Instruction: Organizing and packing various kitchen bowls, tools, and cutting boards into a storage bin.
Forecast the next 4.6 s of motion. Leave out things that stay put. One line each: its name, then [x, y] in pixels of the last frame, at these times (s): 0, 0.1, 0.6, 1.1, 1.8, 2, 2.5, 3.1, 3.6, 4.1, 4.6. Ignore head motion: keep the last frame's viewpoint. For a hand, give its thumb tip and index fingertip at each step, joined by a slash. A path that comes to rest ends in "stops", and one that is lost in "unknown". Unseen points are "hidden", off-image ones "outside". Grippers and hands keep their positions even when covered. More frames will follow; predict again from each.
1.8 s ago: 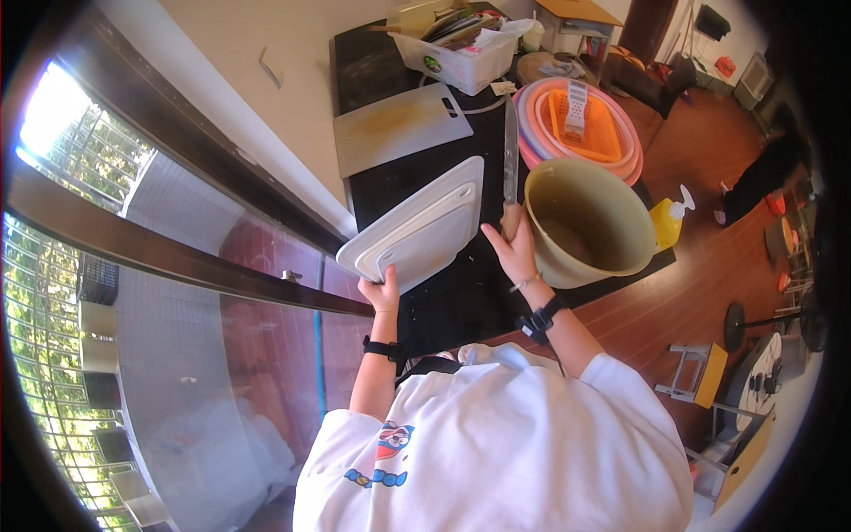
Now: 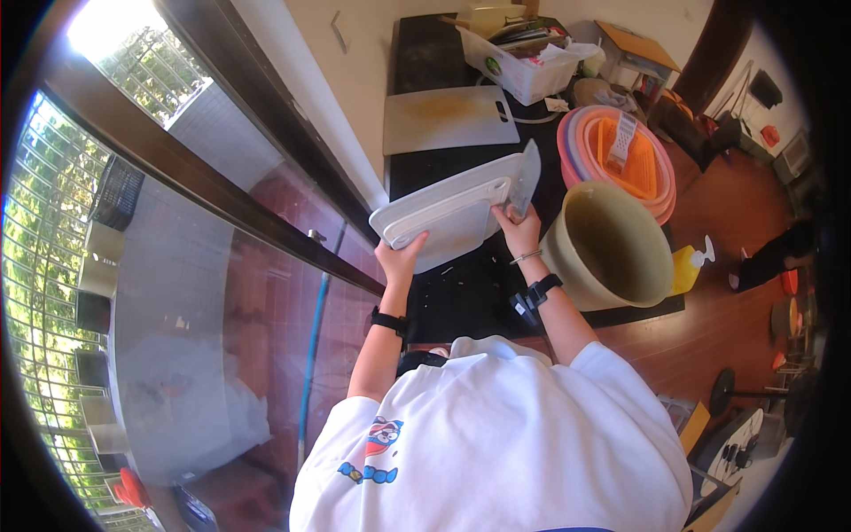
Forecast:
stack of grey and white cutting boards: [449, 213] [451, 209] [384, 373] [461, 526] [602, 521] [665, 435] [725, 368] [738, 262] [719, 210] [696, 165] [672, 130]
knife with wooden handle: [524, 184] [534, 167] [501, 272] [531, 344] [727, 283] [743, 264] [707, 196] [642, 76] [583, 26] [569, 41] [591, 18]
left hand: [422, 233]/[409, 226] [423, 229]/[408, 223] [374, 430]/[349, 433] outside outside [693, 496]/[648, 501] [763, 399]/[727, 427] [781, 268]/[765, 306] unknown
right hand: [496, 208]/[509, 210] [497, 201]/[511, 208] [483, 329]/[484, 329] [552, 368]/[554, 364] [721, 316]/[723, 315] [737, 289]/[738, 288] [717, 220]/[710, 215] [658, 94]/[649, 89] [593, 31]/[580, 28] [573, 42]/[553, 36] outside

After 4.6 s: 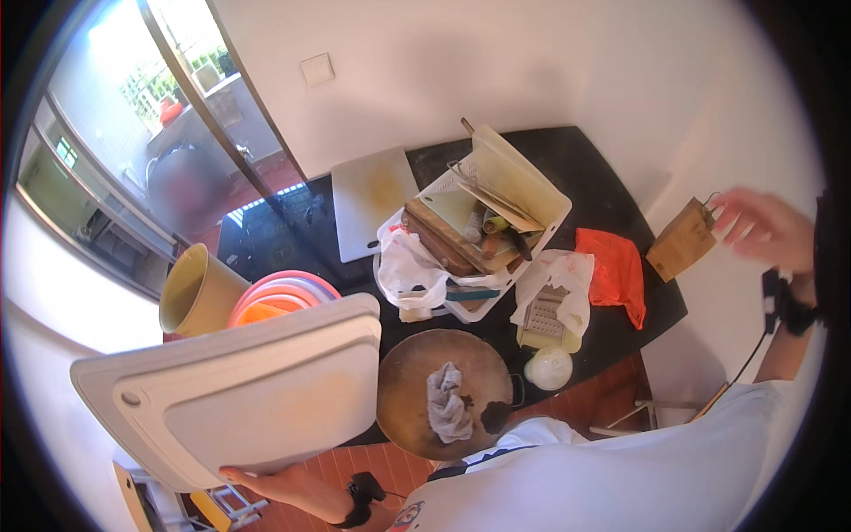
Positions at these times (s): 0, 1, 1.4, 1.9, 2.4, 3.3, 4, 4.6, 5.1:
stack of grey and white cutting boards: [242, 392] [314, 289] [401, 173] [451, 173] [468, 176] [479, 188] [495, 152] [488, 149] [474, 150]
flat metal grater with wire handle: [492, 194] [488, 189] [575, 135] [628, 156] [609, 158] [550, 166] [618, 197] [542, 165] [503, 181]
left hand: [226, 475]/[216, 461] [275, 381]/[273, 358] [365, 189]/[362, 193] [447, 177]/[442, 189] [517, 201]/[495, 206] [469, 201]/[466, 196] [508, 168]/[489, 157] [492, 157]/[484, 160] [502, 253]/[449, 212]
right hand: [724, 242]/[702, 198] [470, 167]/[477, 175] [635, 113]/[619, 117] [696, 159]/[678, 156] [664, 161]/[649, 160] [584, 168]/[577, 176] [677, 194]/[670, 204] [566, 147]/[573, 165] [528, 161]/[535, 177]

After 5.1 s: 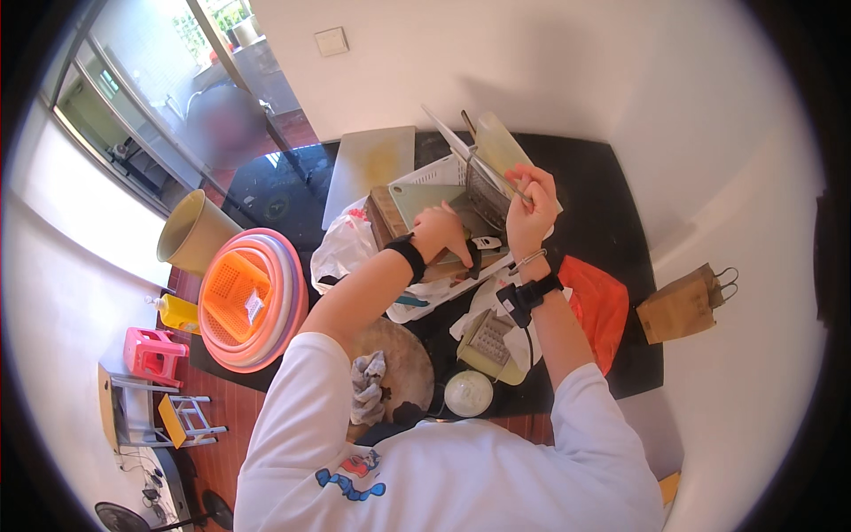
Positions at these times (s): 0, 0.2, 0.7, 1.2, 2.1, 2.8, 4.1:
flat metal grater with wire handle: [492, 193] [494, 193] [501, 190] [515, 192] [513, 225] [522, 231] [525, 228]
cleaver with green handle: [465, 227] [468, 224] [470, 216] [466, 201] [451, 196] [454, 199] [456, 200]
left hand: [478, 266]/[443, 206] [490, 264]/[449, 210] [456, 245]/[449, 204] [429, 231]/[431, 179] [420, 215]/[422, 196] [433, 227]/[430, 209] [479, 261]/[476, 254]
right hand: [523, 179]/[526, 199] [529, 177]/[530, 201] [546, 183]/[544, 189] [563, 186]/[558, 204] [569, 218]/[568, 241] [573, 227]/[574, 248] [583, 230]/[581, 250]

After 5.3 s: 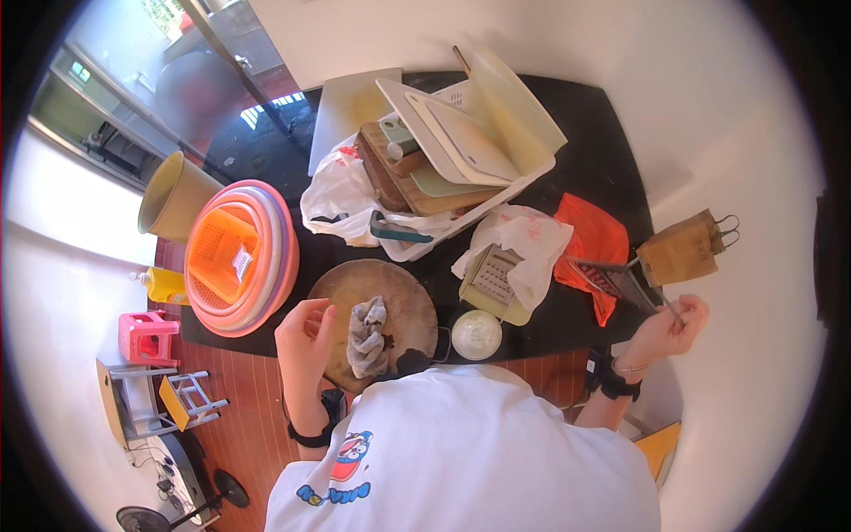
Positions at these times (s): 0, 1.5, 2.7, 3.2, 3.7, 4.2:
flat metal grater with wire handle: [622, 283] [486, 148] [479, 155] stops
grey cleaning rag: [368, 336] [375, 330] [311, 318] [300, 330] stops
plastic drink cup with straw: [476, 334] [476, 334] [478, 332] [625, 337] [608, 480] [618, 490]
left hand: [333, 313]/[327, 307] [382, 341]/[371, 318] [309, 325]/[295, 303] [283, 348]/[272, 342] [295, 333]/[274, 319] [289, 356]/[269, 360]
right hand: [682, 301]/[674, 320] [509, 190]/[510, 184] [468, 347]/[478, 318] [606, 330]/[637, 333] [606, 466]/[617, 485] [601, 482]/[609, 477]

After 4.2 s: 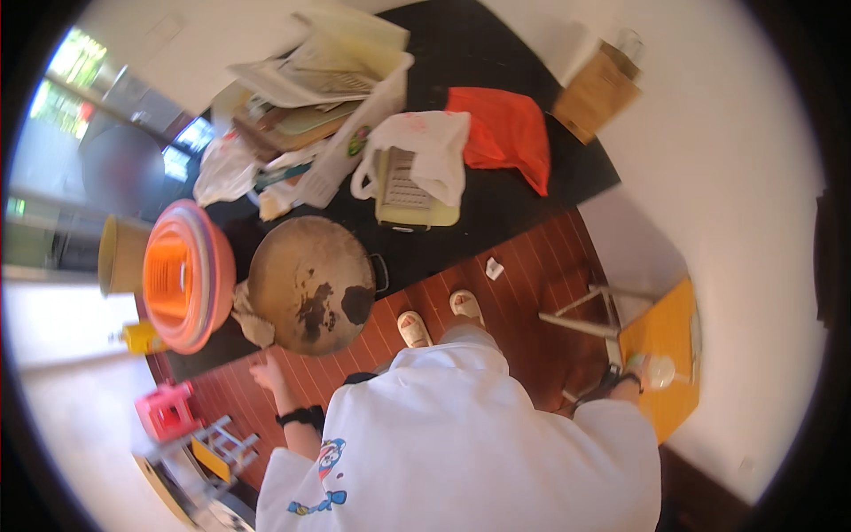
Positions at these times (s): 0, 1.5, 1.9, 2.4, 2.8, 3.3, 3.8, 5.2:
white plastic bag holding a green grater: [415, 168] [422, 186] [423, 179] [416, 158] [444, 161] [450, 194] [450, 210] [532, 134]
red plastic bag: [503, 132] [503, 132] [503, 132] [543, 120] [531, 161] [527, 180] [518, 212] [620, 182]
left hand: [266, 354]/[252, 367] [384, 222]/[391, 222] [357, 210]/[378, 205] [354, 172]/[375, 155] [406, 164]/[429, 155] [449, 237]/[447, 235] [429, 240]/[413, 237] [440, 184]/[444, 191]
right hand: [633, 369]/[639, 360] [473, 208]/[477, 205] [509, 181]/[502, 176] [587, 116]/[582, 105] [549, 205]/[556, 202] [490, 190]/[495, 194] [485, 231]/[481, 231] [628, 132]/[631, 126]

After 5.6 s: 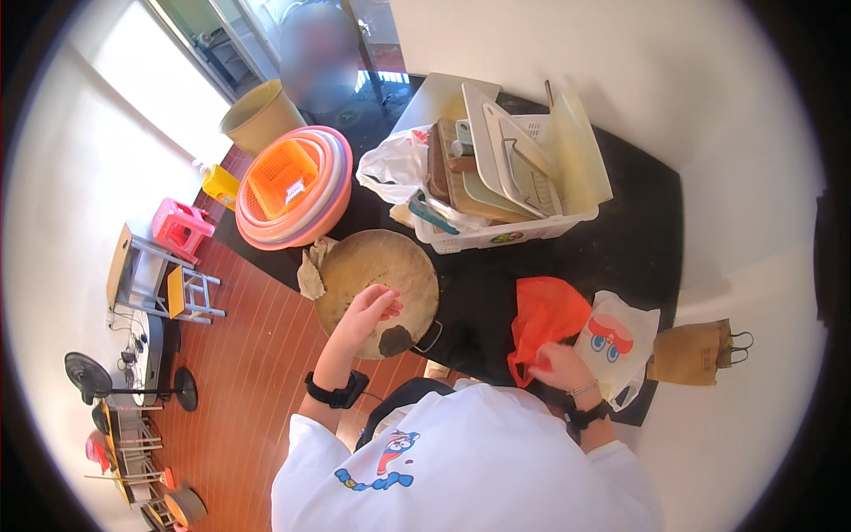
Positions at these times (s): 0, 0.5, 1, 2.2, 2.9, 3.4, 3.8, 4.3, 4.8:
stack of grey and white cutting boards: [511, 153] [511, 153] [511, 153] [512, 151] [370, 92] [431, 227] [457, 283] [381, 313] [381, 299]
flat metal grater with wire handle: [532, 178] [532, 178] [532, 178] [597, 173] [582, 176] [519, 190] stops
left hand: [391, 293]/[398, 297] [428, 273]/[423, 244] [493, 174]/[479, 172] [525, 183]/[514, 180] [320, 168]/[297, 159] [351, 248]/[339, 241] [412, 274]/[416, 269] [328, 317]/[335, 317] [333, 294]/[333, 307]
right hand: [540, 362]/[549, 357] [663, 445]/[686, 405] [751, 481]/[778, 383] [620, 186]/[616, 192] [594, 199]/[608, 190] [524, 293]/[526, 247] [507, 304]/[517, 279] [413, 308]/[426, 288] [422, 277]/[428, 267]

